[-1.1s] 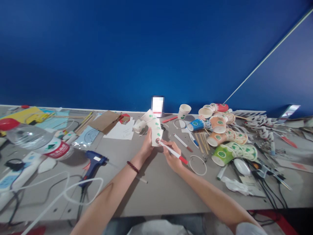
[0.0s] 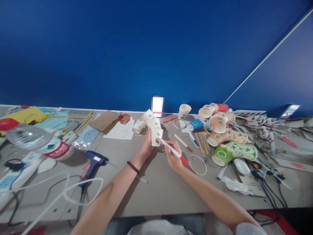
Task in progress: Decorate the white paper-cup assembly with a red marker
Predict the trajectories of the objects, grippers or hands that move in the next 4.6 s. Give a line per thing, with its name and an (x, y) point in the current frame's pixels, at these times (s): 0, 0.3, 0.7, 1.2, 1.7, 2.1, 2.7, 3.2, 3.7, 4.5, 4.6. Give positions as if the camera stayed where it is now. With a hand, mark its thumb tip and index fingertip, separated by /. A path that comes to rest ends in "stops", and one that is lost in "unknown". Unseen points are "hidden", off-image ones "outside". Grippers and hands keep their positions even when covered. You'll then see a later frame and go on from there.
red marker with white barrel: (175, 152) (175, 152) (174, 152) (174, 152) (174, 153) (175, 152) (177, 139) (172, 146) stops
left hand: (150, 128)/(160, 130) (149, 127)/(160, 130) (148, 127)/(159, 129) (148, 127)/(158, 129) (148, 127)/(158, 128) (148, 127)/(159, 129) (146, 126)/(155, 127) (144, 127)/(153, 127) (146, 126)/(155, 127) stops
right hand: (165, 145)/(165, 144) (166, 145)/(165, 143) (165, 145)/(164, 144) (164, 146)/(164, 146) (165, 146)/(163, 146) (165, 145)/(164, 144) (165, 133)/(165, 133) (162, 139)/(163, 139) stops

